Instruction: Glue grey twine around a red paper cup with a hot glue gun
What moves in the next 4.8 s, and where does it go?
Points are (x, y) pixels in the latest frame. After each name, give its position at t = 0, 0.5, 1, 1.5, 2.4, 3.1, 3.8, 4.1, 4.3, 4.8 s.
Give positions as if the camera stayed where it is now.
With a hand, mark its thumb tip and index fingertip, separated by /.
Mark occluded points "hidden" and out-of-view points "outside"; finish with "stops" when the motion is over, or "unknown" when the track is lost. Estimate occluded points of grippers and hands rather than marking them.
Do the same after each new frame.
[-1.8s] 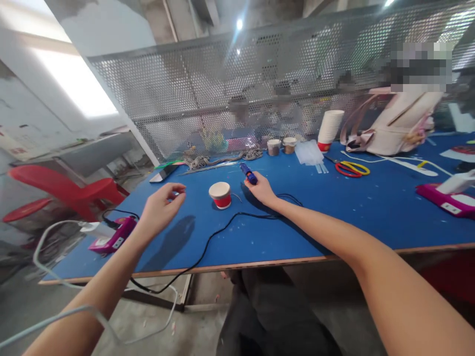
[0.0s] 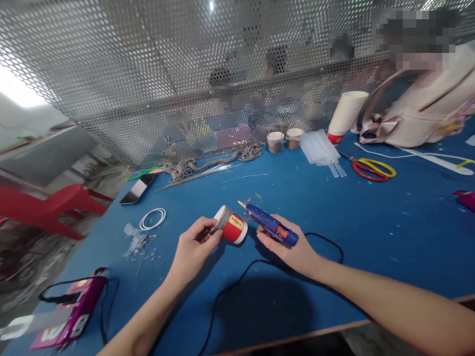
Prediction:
red paper cup wrapped with grey twine: (232, 226) (248, 250) (236, 234) (232, 225) (229, 221) (229, 224) (228, 226) (228, 227) stops
blue hot glue gun: (269, 223) (267, 225) (265, 234) (272, 222) (258, 243) (260, 241) (262, 239) (263, 238) (265, 231) (263, 241)
left hand: (221, 232)/(223, 230) (238, 250)/(240, 252) (240, 247)/(239, 249) (225, 234)/(226, 234) (223, 233)/(224, 232) (221, 235)/(225, 235) (220, 236)/(223, 238) stops
right hand: (259, 237)/(262, 234) (257, 241)/(260, 236) (255, 252)/(259, 247) (261, 236)/(266, 235) (257, 251)/(265, 257) (258, 249)/(269, 256) (259, 248)/(271, 257) (260, 248)/(272, 255) (261, 245)/(271, 251) (260, 251)/(272, 258)

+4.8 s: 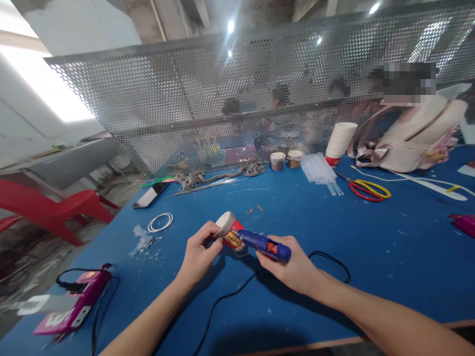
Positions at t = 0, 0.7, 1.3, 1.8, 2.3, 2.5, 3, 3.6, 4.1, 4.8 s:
red paper cup wrapped with grey twine: (232, 232) (233, 229) (228, 234) (231, 240) (232, 244) (233, 245) (233, 246) (230, 244) (229, 237) (227, 233)
blue hot glue gun: (263, 244) (263, 221) (242, 216) (242, 214) (242, 216) (243, 218) (243, 219) (246, 205) (243, 208) (241, 216)
left hand: (223, 237)/(225, 241) (227, 234)/(230, 235) (225, 233)/(232, 234) (223, 234)/(229, 235) (228, 235)/(230, 239) (229, 234)/(228, 240) (226, 233)/(227, 241) (228, 234)/(227, 239) (222, 233)/(229, 224) (225, 234)/(226, 234)
right hand: (259, 254)/(271, 261) (252, 236)/(257, 231) (236, 228)/(239, 224) (237, 226)/(239, 223) (237, 228)/(240, 226) (238, 229)/(240, 227) (239, 230)/(240, 227) (239, 220)/(237, 217) (238, 225)/(237, 217) (235, 229)/(236, 223)

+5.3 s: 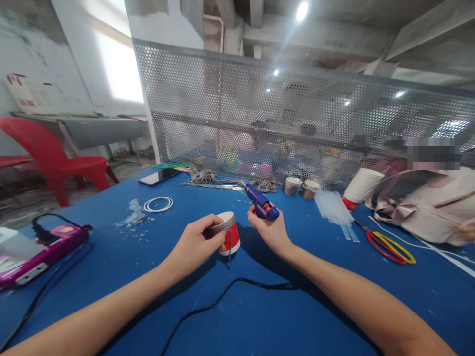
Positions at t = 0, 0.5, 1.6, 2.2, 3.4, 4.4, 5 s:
red paper cup wrapped with grey twine: (227, 234) (219, 222) (225, 219) (224, 221) (224, 229) (222, 232) (231, 226)
blue hot glue gun: (260, 201) (263, 224) (259, 237) (253, 241) (256, 236) (258, 235) (264, 224)
left hand: (225, 233)/(227, 235) (214, 222)/(217, 224) (222, 232)/(226, 226) (221, 229)/(225, 230) (216, 231)/(223, 229) (212, 232)/(217, 231) (227, 229)/(228, 230)
right hand: (248, 214)/(250, 214) (251, 231)/(253, 233) (250, 244)/(256, 252) (246, 249)/(251, 257) (247, 245)/(251, 253) (249, 244)/(258, 251) (248, 235)/(252, 231)

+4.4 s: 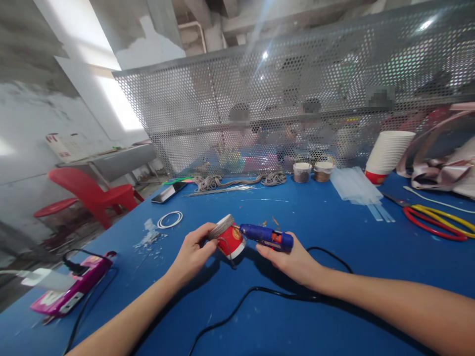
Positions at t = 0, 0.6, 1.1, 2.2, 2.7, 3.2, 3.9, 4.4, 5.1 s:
red paper cup wrapped with grey twine: (229, 238) (235, 231) (235, 240) (239, 261) (239, 261) (234, 256) (236, 249) (237, 244) (221, 226)
blue hot glue gun: (265, 236) (268, 224) (249, 230) (254, 233) (254, 232) (260, 221) (257, 216) (262, 211) (259, 236)
left hand: (217, 241)/(224, 239) (230, 236)/(234, 235) (236, 240)/(238, 242) (237, 244)/(235, 257) (233, 244)/(233, 258) (214, 232)/(221, 256) (228, 242)/(235, 233) (227, 241)/(226, 242) (215, 229)/(213, 230)
right hand: (255, 248)/(268, 254) (252, 239)/(257, 234) (243, 242)/(247, 240) (248, 245)/(252, 244) (248, 244)/(251, 242) (249, 237)/(252, 232) (249, 235)/(248, 230) (250, 229)/(248, 221) (249, 246)/(255, 251)

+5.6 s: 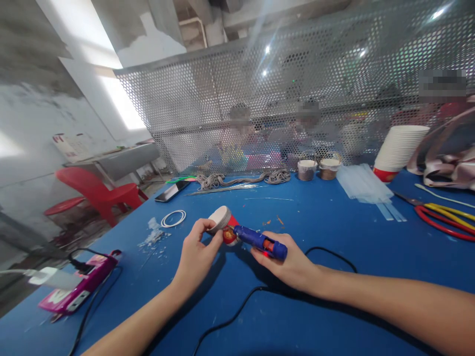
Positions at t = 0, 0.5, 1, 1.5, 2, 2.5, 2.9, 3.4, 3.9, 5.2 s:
red paper cup wrapped with grey twine: (226, 225) (227, 228) (227, 230) (226, 226) (227, 227) (240, 245) (244, 252) (243, 255) (241, 260) (237, 254)
blue hot glue gun: (259, 241) (262, 232) (260, 238) (258, 241) (264, 235) (259, 235) (259, 226) (261, 229) (258, 233) (266, 218)
left hand: (220, 230)/(219, 232) (219, 230)/(217, 231) (217, 230)/(215, 231) (218, 230)/(215, 231) (220, 230)/(217, 230) (233, 236)/(229, 241) (238, 240)/(242, 239) (237, 242)/(243, 241) (239, 240)/(237, 249) (231, 237)/(221, 250)
right hand: (252, 250)/(262, 257) (254, 245)/(261, 252) (253, 248)/(263, 253) (252, 251)/(262, 259) (254, 247)/(264, 252) (247, 248)/(252, 242) (250, 239)/(255, 237) (253, 241)/(257, 239) (253, 247)/(254, 242) (255, 233)/(254, 228)

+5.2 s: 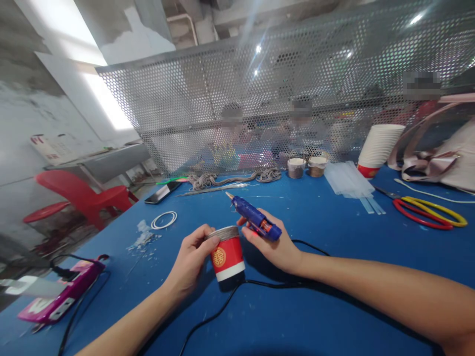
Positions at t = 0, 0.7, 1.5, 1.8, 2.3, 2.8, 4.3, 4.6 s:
red paper cup wrapped with grey twine: (226, 253) (228, 248) (223, 225) (217, 221) (215, 217) (217, 217) (219, 222) (219, 222)
blue hot glue gun: (255, 217) (249, 215) (261, 212) (265, 205) (251, 227) (248, 235) stops
left hand: (220, 236)/(210, 250) (219, 235)/(225, 232) (216, 232)/(214, 235) (211, 228)/(208, 230) (212, 229)/(215, 229) (213, 230)/(216, 234) (214, 231)/(219, 230) (214, 232)/(218, 234)
right hand: (243, 231)/(243, 226) (241, 238)/(240, 231) (246, 225)/(246, 220) (251, 217)/(253, 224) (242, 240)/(252, 246) (240, 248)/(250, 250) (243, 246)/(250, 250) (243, 245)/(250, 250)

